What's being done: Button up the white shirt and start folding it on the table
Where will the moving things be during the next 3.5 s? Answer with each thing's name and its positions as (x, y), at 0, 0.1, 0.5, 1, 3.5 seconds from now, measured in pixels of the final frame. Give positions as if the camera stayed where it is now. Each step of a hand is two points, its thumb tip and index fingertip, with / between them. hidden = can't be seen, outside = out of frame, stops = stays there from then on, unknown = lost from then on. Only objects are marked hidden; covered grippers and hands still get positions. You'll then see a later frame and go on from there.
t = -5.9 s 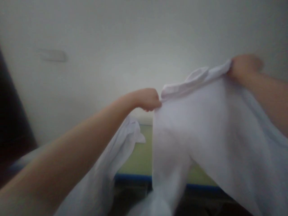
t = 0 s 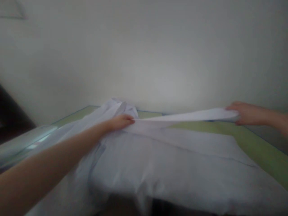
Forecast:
white long-sleeved shirt: (176, 161) (176, 163) (184, 161) (184, 158) (170, 160)
left hand: (135, 122)/(132, 127) (135, 123)/(131, 127) (126, 124)/(125, 125) (137, 128)/(141, 129) (131, 124)/(135, 126)

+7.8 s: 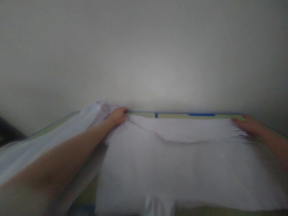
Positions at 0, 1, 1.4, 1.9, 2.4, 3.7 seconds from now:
white long-sleeved shirt: (182, 162) (184, 156) (183, 147) (181, 144) (176, 138) (170, 130)
left hand: (127, 115)/(130, 112) (154, 125)/(153, 116) (158, 122)/(156, 112) (121, 180)/(143, 150) (124, 152)/(135, 144) (130, 125)/(136, 115)
right hand: (233, 119)/(244, 117) (230, 126)/(235, 121) (230, 122)/(238, 117) (242, 181)/(223, 151) (276, 158)/(252, 146) (232, 123)/(221, 117)

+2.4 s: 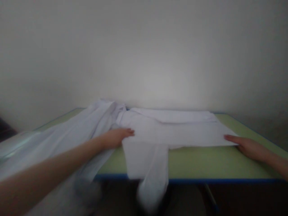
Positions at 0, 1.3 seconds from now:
white long-sleeved shirt: (169, 132) (164, 126)
left hand: (126, 142)/(135, 136) (131, 121)/(136, 112)
right hand: (239, 146)/(225, 138) (212, 121)/(205, 117)

